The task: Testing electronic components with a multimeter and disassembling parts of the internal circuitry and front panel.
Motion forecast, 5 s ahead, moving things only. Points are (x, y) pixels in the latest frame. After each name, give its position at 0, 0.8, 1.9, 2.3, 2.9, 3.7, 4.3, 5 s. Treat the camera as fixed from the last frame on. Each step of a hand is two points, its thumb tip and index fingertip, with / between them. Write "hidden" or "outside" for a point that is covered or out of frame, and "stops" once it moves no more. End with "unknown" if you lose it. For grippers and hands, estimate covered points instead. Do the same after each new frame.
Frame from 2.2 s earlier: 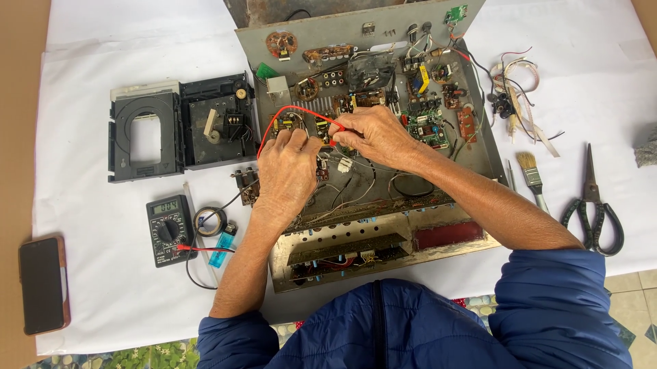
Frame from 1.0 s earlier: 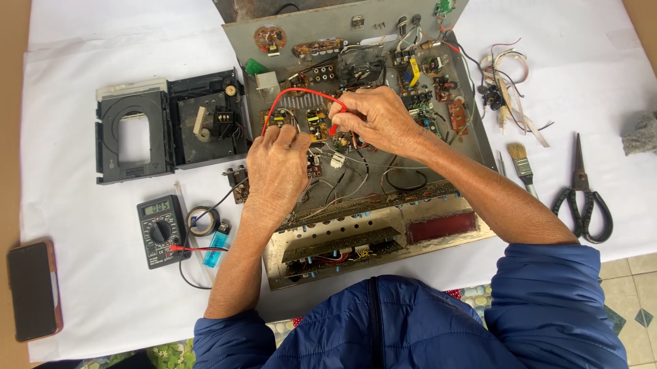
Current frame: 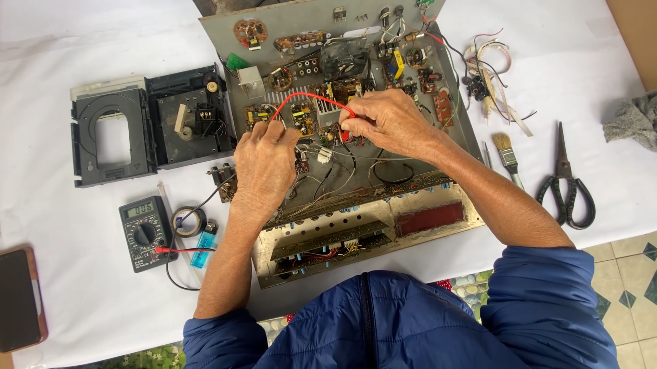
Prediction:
red multimeter probe: (347, 130) (316, 129) (317, 129) (321, 130) (320, 132) (315, 131) (314, 132) (319, 128)
right hand: (341, 122)/(349, 128) (316, 126)/(314, 128) (317, 124)/(314, 126) (317, 123)/(317, 126) (317, 125)/(317, 126) (317, 126)/(312, 126) (315, 127)/(311, 126) (319, 121)/(315, 122)

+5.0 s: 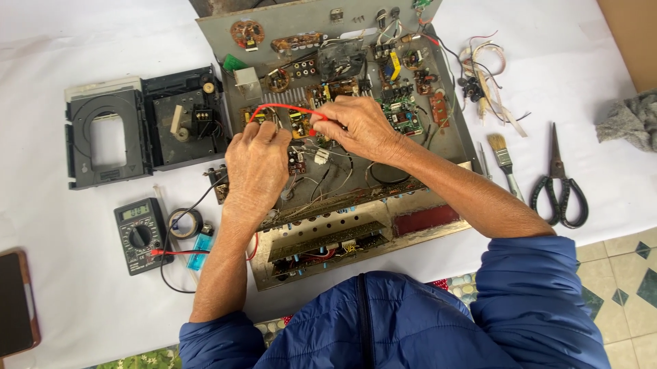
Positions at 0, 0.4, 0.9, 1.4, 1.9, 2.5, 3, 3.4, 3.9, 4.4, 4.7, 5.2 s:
red multimeter probe: (316, 129) (355, 107) (323, 124) (326, 121) (310, 132) (342, 120) (341, 120) (339, 120) (341, 120) (350, 119) (374, 129) (401, 169)
left hand: (280, 147)/(285, 141) (271, 146)/(279, 149) (274, 152)/(282, 149) (279, 152)/(285, 147) (280, 149)/(287, 142) (286, 149)/(290, 145) (288, 152)/(292, 149) (283, 148)/(286, 144) (283, 150)/(287, 146) (279, 154)/(283, 150) (280, 154)/(283, 151) (303, 178)/(313, 184)
right hand: (316, 122)/(312, 123) (356, 95)/(351, 96) (323, 113)/(319, 114) (327, 115)/(321, 116) (309, 128)/(306, 129) (343, 112)/(341, 114) (342, 115)/(338, 114) (342, 115)/(337, 112) (343, 116)/(336, 112) (350, 112)/(344, 113) (379, 123)/(371, 121) (412, 167)/(403, 162)

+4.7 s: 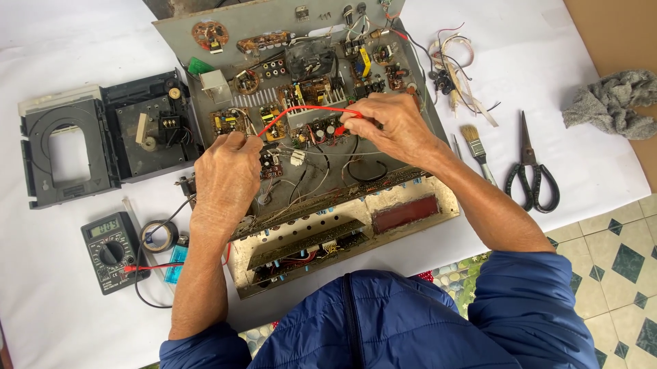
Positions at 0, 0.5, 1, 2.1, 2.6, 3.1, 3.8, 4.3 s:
red multimeter probe: (344, 128) (373, 167) (368, 162) (395, 140) (373, 36) (372, 23) stops
black multimeter probe: hidden (297, 175) (279, 166) (250, 141) (314, 43) (326, 37) (327, 34) (332, 31)
left hand: (252, 159)/(255, 155) (274, 183)/(284, 188) (251, 178)/(261, 182) (233, 139)/(228, 148) (289, 65)/(292, 60) (306, 64)/(310, 51) (300, 63)/(309, 50) (304, 71)/(316, 43)
right hand: (348, 121)/(341, 120) (383, 164)/(375, 160) (380, 161)/(374, 157) (408, 132)/(403, 122) (385, 40)/(381, 38) (385, 33)/(375, 22) stops

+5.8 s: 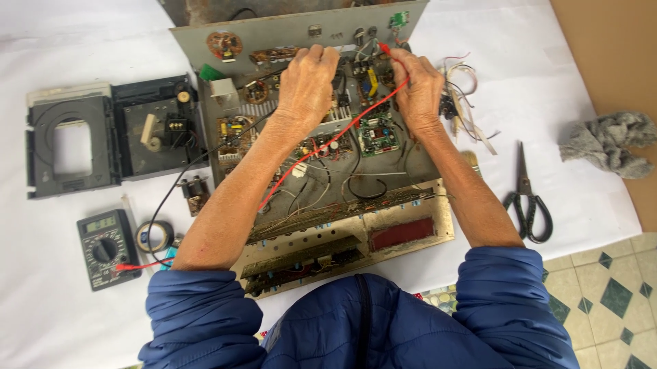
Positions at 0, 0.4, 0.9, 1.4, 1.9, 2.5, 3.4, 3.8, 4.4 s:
red multimeter probe: (388, 51) (388, 50) (387, 50) (388, 48) (389, 49) (387, 49) (388, 50) (388, 50) (415, 32)
right hand: (396, 60)/(391, 51) (398, 59)/(393, 49) (397, 60)/(392, 52) (398, 59)/(392, 51) (398, 60)/(393, 52) (398, 61)/(392, 52) (398, 63)/(391, 54) (399, 64)/(394, 55) (417, 52)/(420, 35)

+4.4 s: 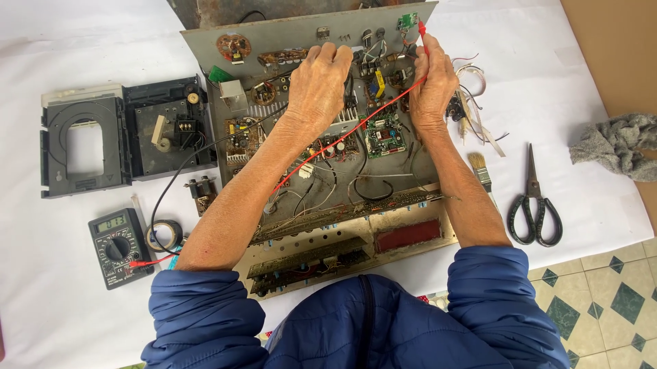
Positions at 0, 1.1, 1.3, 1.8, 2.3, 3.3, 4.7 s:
red multimeter probe: (423, 34) (409, 45) (407, 43) (408, 43) (413, 50) stops
left hand: (319, 85)/(337, 67) (321, 94)/(334, 86) (320, 95)/(332, 88) (319, 94)/(331, 87) (320, 95)/(330, 87) (318, 94)/(328, 87) (203, 99)/(207, 94)
right hand: (425, 53)/(427, 37) (416, 60)/(412, 44) (414, 58)/(411, 43) (415, 57)/(411, 42) (421, 61)/(415, 50) stops

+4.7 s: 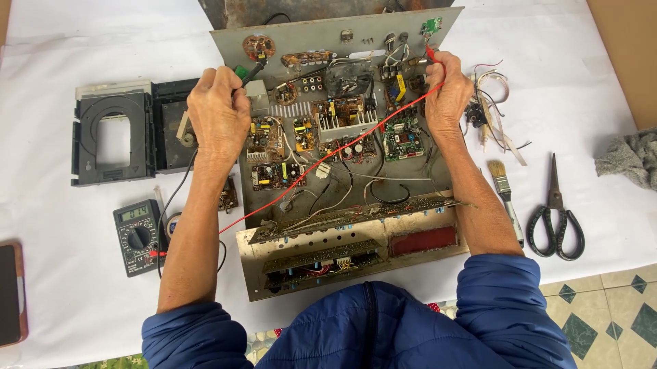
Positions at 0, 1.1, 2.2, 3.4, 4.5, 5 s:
red multimeter probe: (431, 54) (430, 55) (430, 57) (279, 42) (275, 55) (276, 55)
black multimeter probe: (251, 73) (240, 71) (247, 65) (234, 65) (240, 61) (241, 64)
left hand: (228, 98)/(232, 92) (219, 100)/(221, 94) (230, 90)/(232, 86) (214, 95)/(218, 94) (217, 90)/(222, 90) (219, 92)/(223, 91)
right hand: (443, 67)/(435, 56) (443, 67)/(434, 55) (444, 70)/(435, 58) (294, 63)/(281, 45) (297, 85)/(279, 64) (297, 87)/(279, 64)

